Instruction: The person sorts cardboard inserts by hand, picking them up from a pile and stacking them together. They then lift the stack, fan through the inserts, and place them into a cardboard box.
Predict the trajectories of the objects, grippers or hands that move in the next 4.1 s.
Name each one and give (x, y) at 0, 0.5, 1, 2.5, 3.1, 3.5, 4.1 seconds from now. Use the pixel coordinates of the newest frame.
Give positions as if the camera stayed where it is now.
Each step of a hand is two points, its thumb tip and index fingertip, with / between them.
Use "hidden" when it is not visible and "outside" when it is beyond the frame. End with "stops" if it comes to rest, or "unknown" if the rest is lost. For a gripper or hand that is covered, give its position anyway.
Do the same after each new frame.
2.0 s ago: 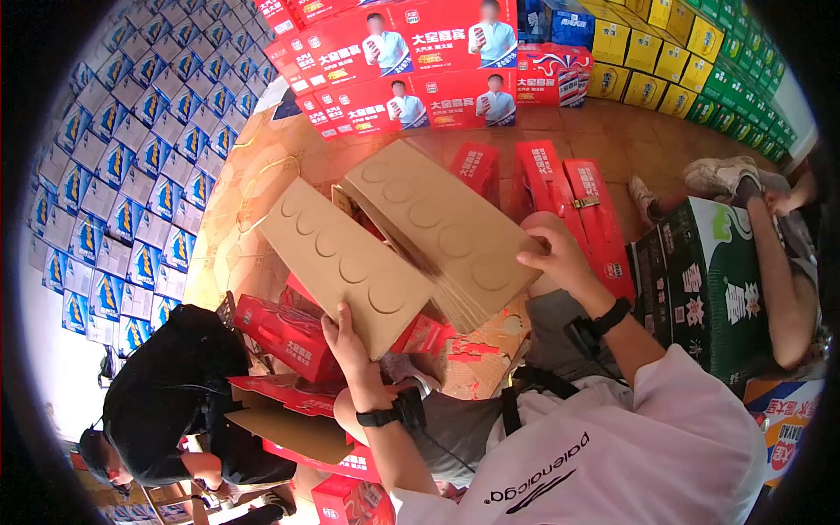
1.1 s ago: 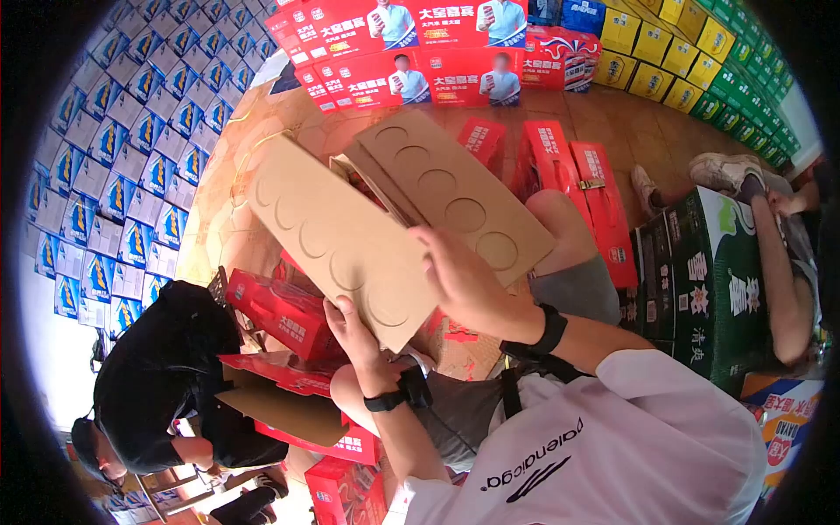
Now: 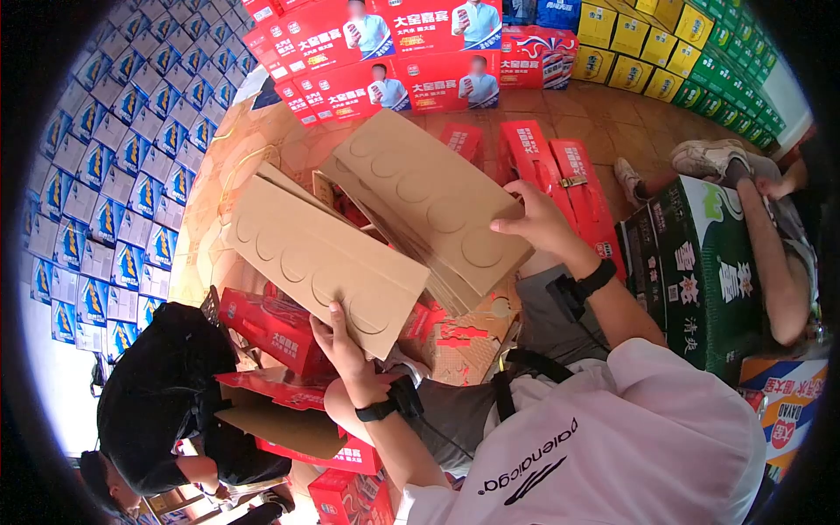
stack of brown cardboard inserts: (325, 262) (325, 259) (320, 265) (332, 240) (324, 256) (321, 266) (306, 264)
cardboard insert with round cutouts: (436, 199) (400, 156) (320, 270) hidden hidden hidden hidden
cardboard insert with round cutouts: hidden hidden (429, 200) (333, 244) hidden hidden hidden
cardboard insert with round cutouts: hidden hidden hidden (433, 199) (427, 208) (450, 172) (316, 259)
left hand: (333, 302)/(326, 291) (331, 300)/(327, 288) (333, 308)/(318, 295) (346, 316)/(327, 292) (341, 305)/(324, 290) stops
right hand: (493, 226)/(508, 192) (489, 184)/(486, 170) (406, 269)/(401, 225) (398, 268)/(399, 230) (472, 248)/(485, 198) (498, 208)/(500, 154) (388, 291)/(390, 221)

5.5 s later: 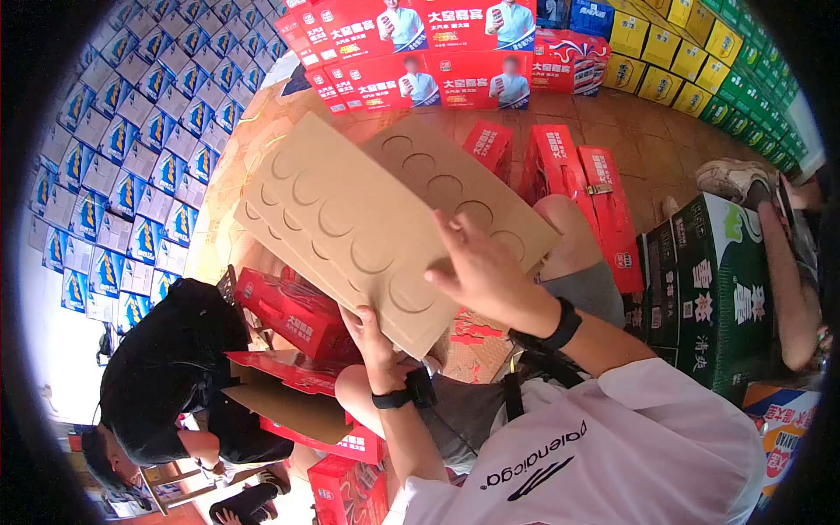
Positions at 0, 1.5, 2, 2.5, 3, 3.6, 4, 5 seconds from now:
stack of brown cardboard inserts: (344, 239) (357, 251) (358, 250) (362, 248) (372, 237) (351, 245) (324, 259) (355, 267)
cardboard insert with round cutouts: hidden (448, 204) (446, 203) (480, 184) (401, 226) hidden hidden hidden
left hand: (359, 305)/(345, 278) (364, 296)/(350, 273) (368, 296)/(351, 273) (368, 297)/(354, 272) (372, 302)/(364, 275) (346, 302)/(349, 277) (326, 316)/(350, 280) (341, 302)/(355, 280)
right hand: (434, 274)/(441, 213) (498, 224)/(510, 189) (496, 225)/(503, 194) (529, 188)/(524, 175) (445, 248)/(447, 207) (422, 306)/(406, 225) (383, 351)/(361, 260) (521, 226)/(536, 181)

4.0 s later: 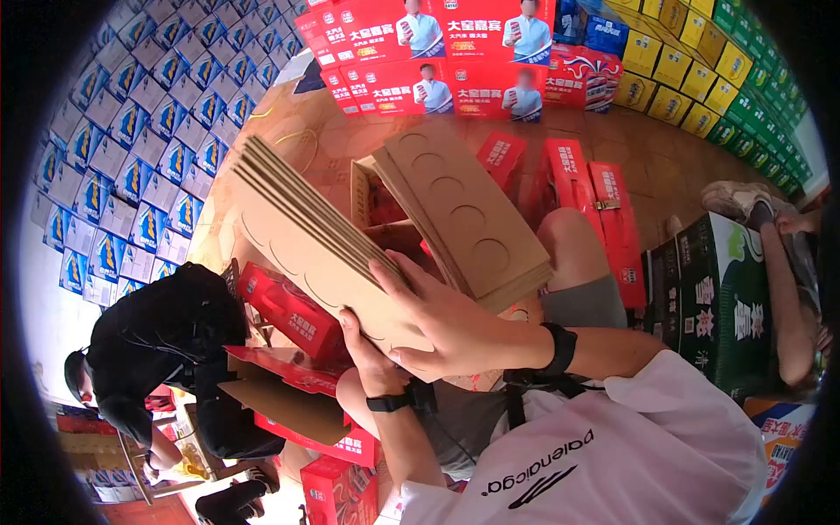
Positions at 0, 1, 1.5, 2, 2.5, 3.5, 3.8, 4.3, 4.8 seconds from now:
stack of brown cardboard inserts: (339, 256) (366, 267) (382, 260) (368, 273) (364, 274) (353, 276) (355, 273) (368, 265) (357, 265)
cardboard insert with round cutouts: (459, 207) (476, 188) (382, 269) hidden hidden hidden hidden hidden hidden
cardboard insert with round cutouts: hidden hidden (467, 204) (456, 216) (447, 198) (362, 275) hidden hidden hidden
left hand: (336, 314)/(360, 280) (350, 301)/(365, 280) (365, 292)/(379, 272) (355, 294)/(371, 275) (356, 295)/(368, 276) (371, 287)/(365, 276) (369, 289)/(370, 278) (361, 303)/(368, 280) (339, 324)/(363, 282)
right hand: (395, 352)/(380, 258) (534, 236)/(550, 192) (460, 316)/(464, 253) (504, 263)/(523, 219) (523, 237)/(529, 193) (456, 294)/(447, 238) (448, 302)/(441, 249) (443, 301)/(446, 241) (434, 336)/(426, 261)

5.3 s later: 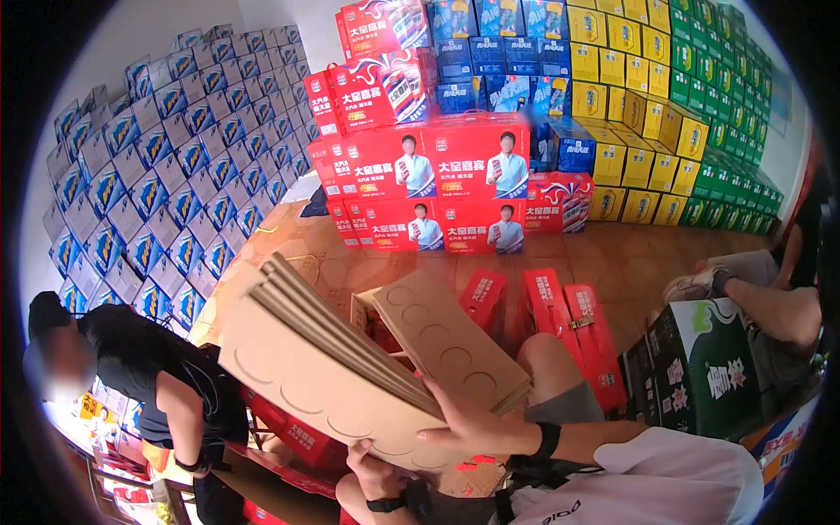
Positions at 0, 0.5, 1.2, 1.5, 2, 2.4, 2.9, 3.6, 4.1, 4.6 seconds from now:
stack of brown cardboard inserts: (335, 374) (316, 424) (347, 390) (358, 386) (354, 395) (338, 429) (374, 441) (366, 435) (378, 432) (388, 423)
cardboard insert with round cutouts: (450, 341) (450, 341) (450, 341) (450, 341) (450, 341) (450, 341) (450, 341) (450, 341) (449, 343) (448, 309)
left hand: (357, 440)/(362, 407) (362, 456)/(335, 422) (366, 431)/(338, 408) (370, 427)/(345, 407) (382, 425)/(356, 405) (380, 459)/(347, 441) (388, 470)/(360, 448) (348, 453)/(355, 435) (364, 457)/(373, 446) (367, 433)/(362, 426)
right hand: (419, 434)/(422, 375) (389, 438)/(392, 386) (382, 414)/(384, 358) (382, 416)/(382, 367) (382, 414)/(377, 370) (406, 450)/(397, 396) (436, 468)/(433, 423) (508, 380)/(516, 337) (496, 376)/(505, 331) (506, 343)/(513, 301)

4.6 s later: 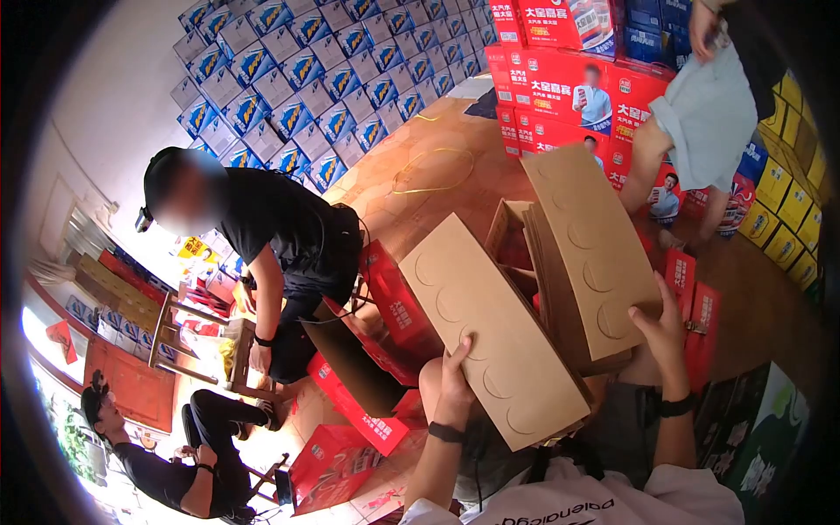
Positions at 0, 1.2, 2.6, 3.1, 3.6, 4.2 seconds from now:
cardboard insert with round cutouts: (595, 249) (479, 328) hidden hidden hidden hidden
cardboard insert with round cutouts: hidden (580, 282) (471, 338) hidden hidden hidden
cardboard insert with round cutouts: hidden hidden (581, 287) (599, 268) (480, 326) hidden
left hand: (470, 336)/(466, 327) (442, 340)/(466, 349) (435, 344)/(458, 332) stops
right hand: (631, 310)/(655, 272) (593, 321)/(623, 286) (595, 327)/(627, 290) (622, 317)/(650, 273) (524, 386)/(548, 326) (595, 329)/(619, 305)

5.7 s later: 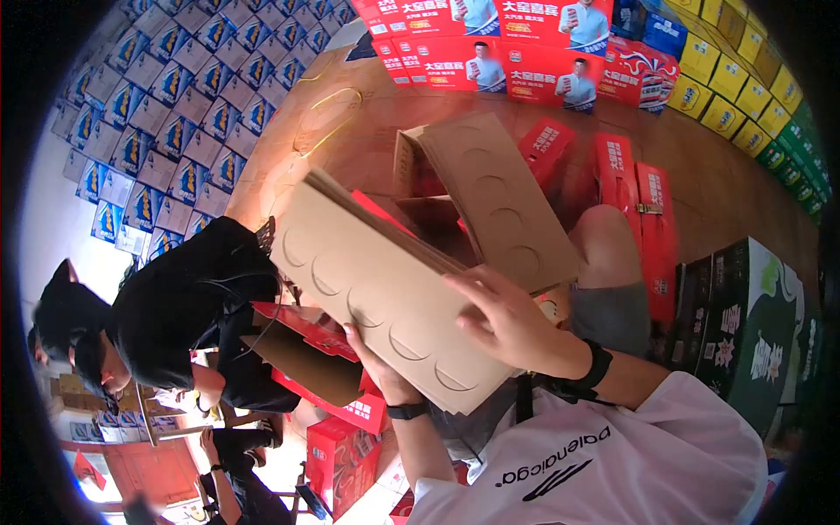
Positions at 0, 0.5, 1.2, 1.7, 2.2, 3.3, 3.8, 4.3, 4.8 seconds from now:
stack of brown cardboard inserts: (391, 291) (404, 296) (398, 287) (379, 289) (391, 292) (374, 293) (376, 292) (372, 297) (378, 290)
cardboard insert with round cutouts: (501, 203) (499, 204) (507, 149) (372, 291) hidden hidden hidden hidden hidden
cardboard insert with round cutouts: hidden hidden hidden (486, 206) (495, 203) (359, 301) hidden hidden hidden
cardboard insert with round cutouts: hidden hidden hidden hidden hidden (478, 202) (478, 202) (484, 194) (495, 196)
left hand: (347, 330)/(375, 293) (351, 330)/(369, 299) (353, 317)/(374, 296) (348, 326)/(370, 297) (343, 326)/(364, 296) (343, 320)/(372, 303) (354, 339)/(360, 335) (352, 342)/(355, 332) (340, 325)/(374, 295)
right hand: (460, 317)/(447, 278) (524, 250)/(547, 199) (564, 209)/(573, 148) (447, 341)/(434, 282) (530, 247)/(547, 199) (439, 334)/(421, 270) (539, 227)/(546, 180) (535, 237)/(540, 195) (557, 213)/(551, 168)

